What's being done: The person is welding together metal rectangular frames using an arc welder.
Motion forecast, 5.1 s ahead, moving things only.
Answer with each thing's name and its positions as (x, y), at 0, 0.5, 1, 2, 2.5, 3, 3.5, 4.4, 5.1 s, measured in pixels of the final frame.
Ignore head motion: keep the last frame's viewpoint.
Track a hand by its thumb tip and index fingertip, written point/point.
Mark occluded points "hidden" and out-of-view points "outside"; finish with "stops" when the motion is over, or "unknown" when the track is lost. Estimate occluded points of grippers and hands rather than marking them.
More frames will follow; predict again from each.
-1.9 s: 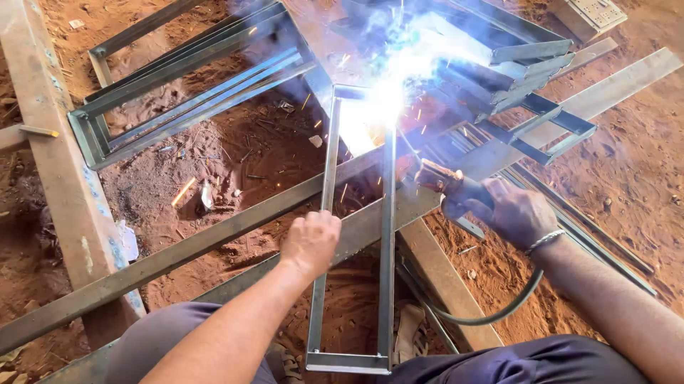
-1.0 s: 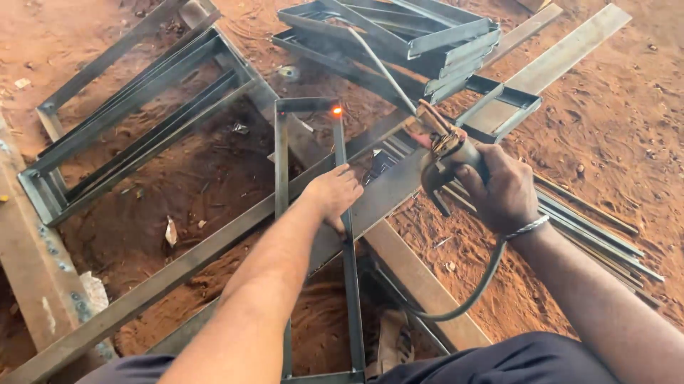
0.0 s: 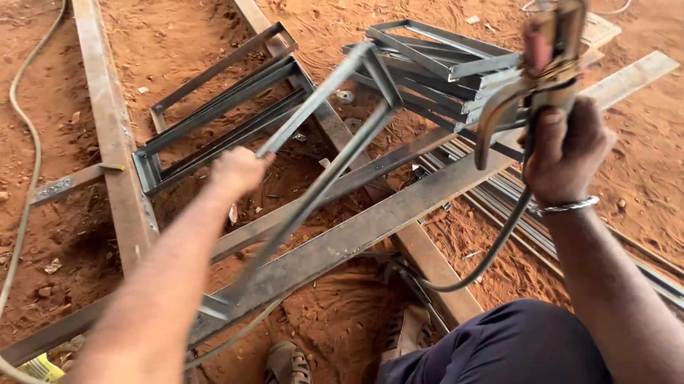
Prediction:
rectangular steel frame: (294, 187) (343, 227) (350, 235) (360, 235) stops
welding electrode holder with cable: (550, 80) (497, 124) (431, 193) (395, 188) (394, 188) (393, 187) (394, 185) (397, 186) (434, 196)
left hand: (274, 154)/(252, 173) (318, 207)/(321, 230) (329, 224)/(315, 235) (325, 260)/(320, 245) (322, 261)/(317, 242) (327, 264)/(318, 241) (326, 262)/(318, 244) stops
right hand: (556, 113)/(546, 120) (512, 139)/(501, 150) (446, 208)/(461, 194) (407, 202)/(417, 183) (406, 201)/(418, 182) (405, 200)/(417, 183) (406, 199)/(419, 183) (406, 197)/(422, 180) (446, 213)/(467, 197)

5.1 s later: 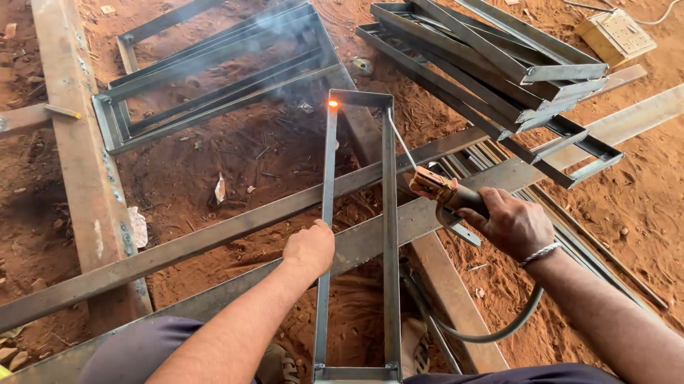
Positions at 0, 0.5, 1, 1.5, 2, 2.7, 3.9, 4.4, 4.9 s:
rectangular steel frame: (359, 226) (358, 225) (359, 225) (359, 225) (360, 225) (366, 227) (333, 223) (345, 225) (349, 228)
welding electrode holder with cable: (449, 193) (448, 192) (445, 190) (443, 189) (442, 187) (481, 181) (444, 175) (399, 183) (395, 178)
left hand: (319, 247)/(312, 229) (319, 246)/(313, 234) (320, 246)/(315, 233) (321, 246)/(315, 230) (324, 250)/(315, 231) (415, 222)/(389, 212) (308, 213)/(289, 209) (320, 212)/(296, 188) (324, 214)/(300, 191)
right hand: (462, 213)/(483, 198) (457, 212)/(479, 196) (454, 209)/(476, 194) (452, 206)/(474, 191) (450, 204)/(473, 186) (492, 200)/(509, 190) (457, 193)/(471, 181) (409, 205)/(433, 187) (405, 200)/(428, 186)

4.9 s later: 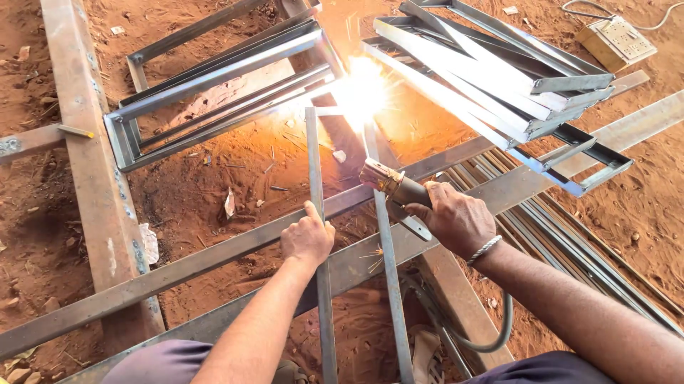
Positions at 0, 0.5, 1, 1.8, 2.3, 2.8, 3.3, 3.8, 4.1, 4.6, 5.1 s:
welding electrode holder with cable: (398, 187) (392, 184) (373, 183) (363, 179) (361, 178) (378, 144) (386, 181) (377, 172) stops
left hand: (328, 224)/(303, 201) (326, 223)/(304, 200) (327, 222)/(304, 200) (328, 223)/(304, 200) (326, 223)/(302, 200) (334, 227)/(304, 203) (366, 229)/(331, 229) (362, 235)/(326, 231) (364, 238)/(325, 230) (361, 243)/(324, 231) (361, 245)/(324, 232)
right hand: (408, 208)/(430, 194) (401, 205)/(423, 190) (380, 202)/(403, 196) (365, 199)/(394, 199) (364, 198)/(393, 198) (398, 163)/(392, 170) (406, 182)/(384, 196) (398, 173)/(373, 189) stops

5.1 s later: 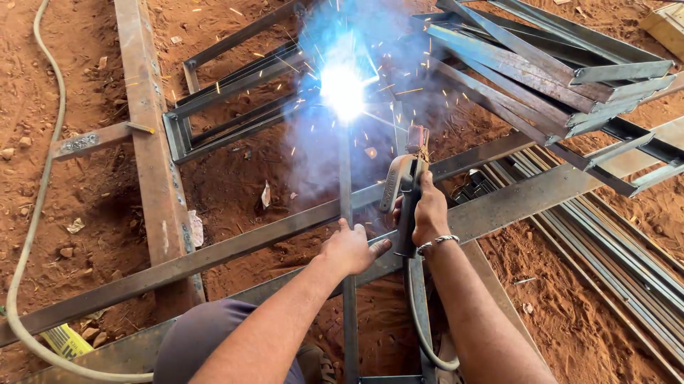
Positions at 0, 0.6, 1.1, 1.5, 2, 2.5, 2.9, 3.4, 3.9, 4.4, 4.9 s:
rectangular steel frame: (381, 237) (379, 237) (382, 241) (382, 233) (375, 230) (373, 229) (371, 234) (384, 227) (393, 219) (417, 156) (444, 105)
welding electrode holder with cable: (410, 171) (412, 172) (433, 174) (550, 178) (642, 357) hidden hidden hidden hidden hidden (620, 373)
left hand: (389, 245)/(355, 229) (389, 244)/(355, 228) (383, 247)/(355, 226) (361, 244)/(340, 214) (356, 241)/(334, 221) (352, 232)/(337, 221) (351, 221)/(338, 217) (406, 197)/(402, 199) (421, 169)/(411, 173) (445, 126)/(431, 128) (455, 51)/(448, 48)
right hand: (432, 171)/(405, 190) (431, 171)/(407, 187) (453, 167)/(426, 179) (564, 205)/(564, 190) outside outside outside (584, 360)/(574, 319) (551, 346)/(551, 312) (522, 352)/(519, 323) (502, 374)/(492, 356)

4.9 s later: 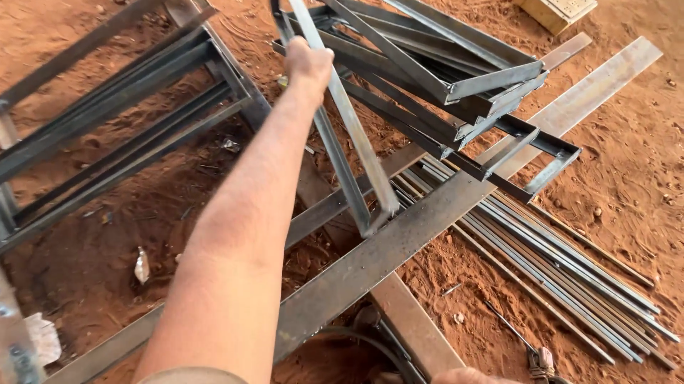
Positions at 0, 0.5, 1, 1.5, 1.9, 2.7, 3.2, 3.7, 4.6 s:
rectangular steel frame: (337, 112) (321, 101) stops
rectangular steel frame: (112, 139) (112, 139) (123, 135) (109, 135) (53, 161) (192, 345) (229, 325) (240, 299) (250, 327)
left hand: (331, 53)/(324, 49) (309, 97)/(301, 79) (186, 167)/(160, 149) (164, 147)/(135, 152) (108, 122)/(84, 120) (219, 262)/(211, 258) (256, 247)/(250, 245) (284, 254)/(270, 246) (306, 281)/(285, 274)
right hand: outside/(435, 383) outside (476, 376)/(467, 368) (483, 354)/(477, 344) outside (447, 375)/(456, 350) (459, 182)/(461, 150) outside/(459, 36) (351, 304)/(348, 270)

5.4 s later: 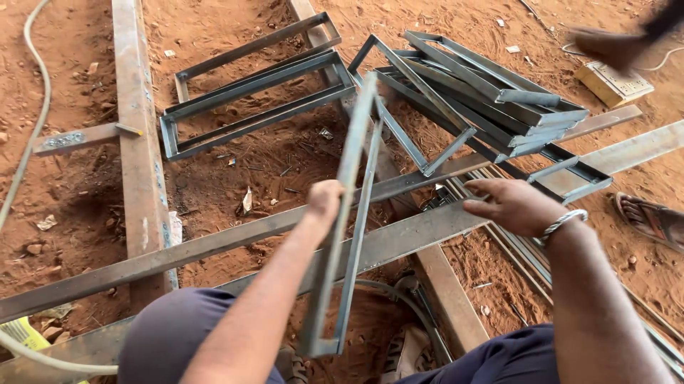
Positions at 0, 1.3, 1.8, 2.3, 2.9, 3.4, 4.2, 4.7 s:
welding electrode holder with cable: hidden hidden hidden (492, 161) (391, 159) (381, 160) (374, 157) (373, 157)
rectangular steel frame: (347, 213) (346, 232) (351, 232) (352, 216) (344, 211) stops
left hand: (344, 189)/(351, 195) (336, 263)/(317, 250) (324, 256)/(307, 243) (340, 236)/(321, 216) (349, 221)/(319, 233) (351, 219)/(320, 237) (351, 220)/(320, 230) (348, 223)/(320, 231)

